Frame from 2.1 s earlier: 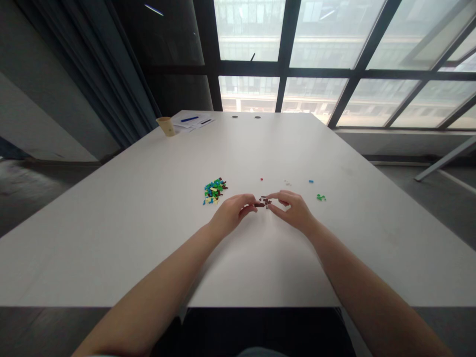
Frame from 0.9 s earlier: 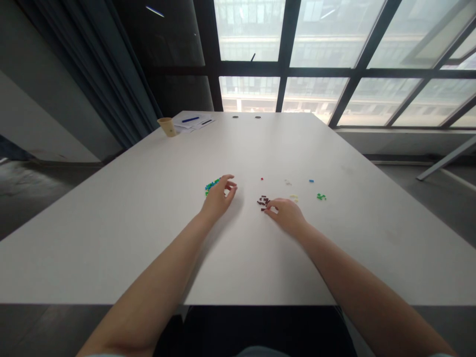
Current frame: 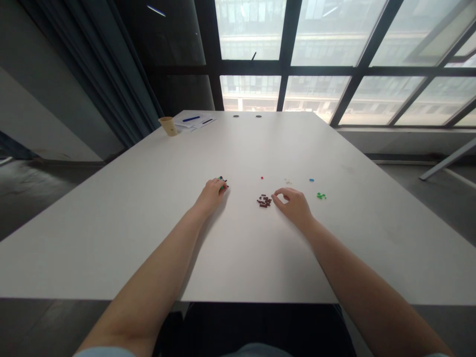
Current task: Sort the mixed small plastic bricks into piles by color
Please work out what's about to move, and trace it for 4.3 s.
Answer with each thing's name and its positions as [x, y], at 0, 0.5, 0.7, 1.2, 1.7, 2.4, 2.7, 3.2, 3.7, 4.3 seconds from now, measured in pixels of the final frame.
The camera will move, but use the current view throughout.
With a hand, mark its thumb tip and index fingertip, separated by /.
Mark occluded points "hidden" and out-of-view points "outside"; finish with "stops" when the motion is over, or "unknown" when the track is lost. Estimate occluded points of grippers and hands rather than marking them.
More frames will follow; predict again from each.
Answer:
small brown brick: [225, 186] [255, 199] [256, 204] [260, 205] [267, 198] [270, 204] [270, 205] hidden hidden hidden
small brown brick: hidden hidden hidden hidden hidden hidden hidden [227, 187] [227, 190] [238, 190]
left hand: [226, 189]/[228, 191] [256, 199]/[256, 198] [256, 205]/[258, 203] [258, 207]/[260, 207] [256, 203]/[260, 201] [252, 198]/[254, 198] [237, 187]/[239, 187] [223, 190]/[225, 183] [225, 189]/[227, 191] [240, 191]/[238, 190]
right hand: [274, 196]/[273, 198] [274, 195]/[272, 197] [273, 195]/[272, 197] [264, 206]/[260, 205] [270, 199]/[266, 201] [273, 205]/[270, 206] [277, 199]/[274, 200] [281, 195]/[278, 199] stops

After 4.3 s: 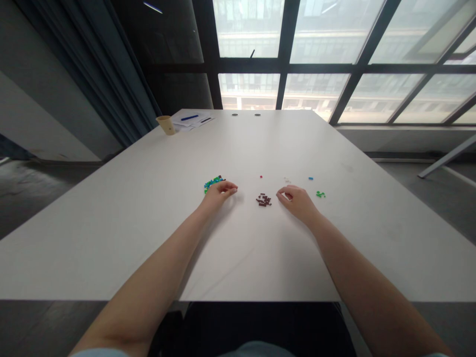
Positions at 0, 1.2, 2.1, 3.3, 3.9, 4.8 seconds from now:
small brown brick: [237, 189] [256, 207] [255, 202] hidden hidden hidden
small brown brick: hidden hidden hidden [232, 186] [252, 199] [255, 201]
left hand: [238, 190]/[236, 189] [255, 205]/[263, 199] [235, 183]/[235, 184] [230, 187]/[233, 187] [255, 203]/[251, 202] [250, 193]/[250, 191]
right hand: [280, 194]/[277, 198] [258, 211]/[253, 208] [259, 203]/[253, 201] [277, 191]/[272, 190] [271, 194]/[266, 191] [273, 199]/[270, 198]

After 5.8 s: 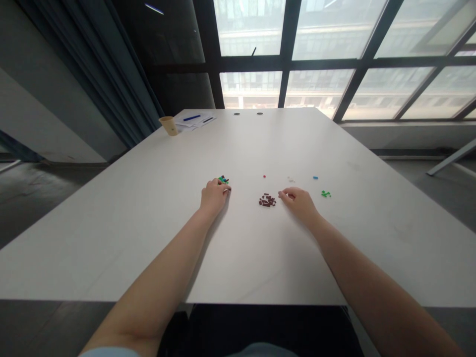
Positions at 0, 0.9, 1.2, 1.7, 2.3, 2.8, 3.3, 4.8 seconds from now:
small brown brick: [230, 188] [257, 199] [260, 204] [258, 206] [259, 204] [255, 201] [255, 201] hidden
left hand: [228, 190]/[231, 190] [256, 202]/[257, 201] [260, 206]/[261, 207] [260, 205]/[262, 207] [241, 188]/[243, 187] [230, 182]/[233, 183] [222, 187]/[225, 184] [258, 194]/[261, 191]
right hand: [281, 193]/[279, 198] [280, 193]/[278, 199] [279, 192]/[279, 200] [262, 209]/[256, 207] [263, 200]/[259, 202] [261, 197]/[256, 197] [291, 190]/[284, 188] [271, 197]/[267, 195]

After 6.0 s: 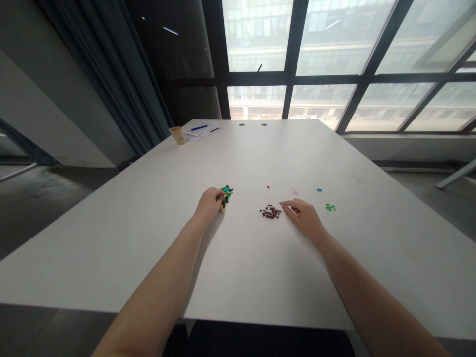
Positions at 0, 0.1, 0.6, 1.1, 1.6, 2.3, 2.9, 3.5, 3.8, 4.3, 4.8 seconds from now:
long pale yellow brick: [222, 199] [226, 198] [263, 218] [287, 204] [304, 210] [303, 211] hidden hidden hidden hidden hidden
small pale yellow brick: hidden hidden hidden hidden hidden [223, 205] [261, 211] [267, 217] [267, 217] [297, 207] hidden
left hand: [226, 197]/[226, 197] [233, 197]/[230, 197] [265, 221]/[268, 214] [264, 213]/[266, 211] [253, 201]/[254, 201] [223, 208]/[224, 208] [260, 211]/[260, 209] [265, 217]/[267, 212] [267, 220]/[268, 213] [268, 219]/[267, 214] [222, 200]/[226, 200]
right hand: [284, 206]/[279, 206] [283, 207]/[278, 206] [269, 228]/[265, 209] [288, 208]/[287, 201] [305, 210]/[307, 203] [302, 199]/[305, 206] [295, 202]/[296, 208] [272, 218]/[268, 213] [272, 216]/[267, 215] [300, 208]/[297, 207] [295, 201]/[301, 212]

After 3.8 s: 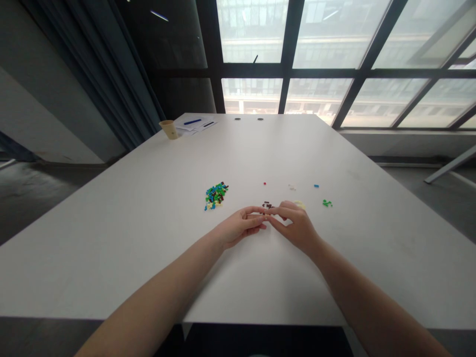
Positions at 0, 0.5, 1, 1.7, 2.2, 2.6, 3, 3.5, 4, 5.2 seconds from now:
small pale yellow brick: [266, 216] [295, 204] hidden hidden hidden hidden hidden hidden hidden hidden
small pale yellow brick: hidden hidden [219, 205] [224, 204] [264, 219] [263, 222] [285, 204] [296, 205] [297, 205] hidden
small pale yellow brick: hidden hidden hidden hidden hidden hidden hidden hidden [219, 204] [261, 218]
left hand: [266, 219]/[267, 212] [266, 219]/[265, 213] [218, 199]/[222, 198] [226, 202]/[229, 204] [266, 221]/[262, 213] [266, 223]/[264, 215] [263, 217]/[261, 210] [260, 212]/[260, 207] [216, 204]/[221, 203] [265, 221]/[260, 222]
right hand: [270, 216]/[266, 214] [298, 205]/[295, 204] [293, 199]/[300, 210] [292, 201]/[300, 211] [278, 210]/[282, 218] [268, 224]/[263, 222] [287, 204]/[284, 205] [300, 205]/[298, 205] [300, 201]/[299, 205] [273, 219]/[268, 215]

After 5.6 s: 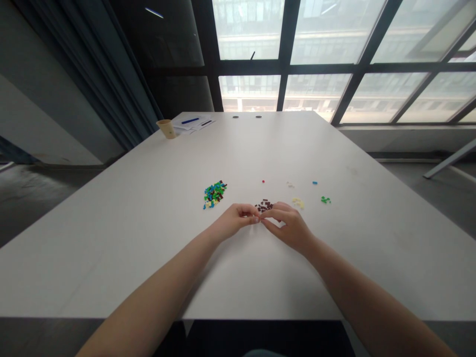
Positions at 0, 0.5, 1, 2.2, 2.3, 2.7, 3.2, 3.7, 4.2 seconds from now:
small pale yellow brick: [259, 218] [261, 217] [295, 203] hidden hidden hidden hidden hidden hidden
small pale yellow brick: hidden hidden hidden [216, 201] [220, 201] [248, 205] [258, 215] [277, 204] [280, 205]
left hand: [263, 220]/[260, 221] [262, 222]/[264, 219] [258, 218]/[261, 211] [218, 203]/[218, 202] [224, 203]/[222, 202] [249, 208]/[249, 209] [260, 217]/[260, 217] [262, 217]/[265, 216] [260, 223]/[262, 221]
right hand: [265, 220]/[261, 221] [264, 218]/[260, 219] [299, 202]/[297, 204] [295, 194]/[298, 203] [295, 194]/[298, 203] [284, 201]/[288, 210] [265, 221]/[259, 214] [278, 204]/[275, 207] [283, 207]/[279, 207]

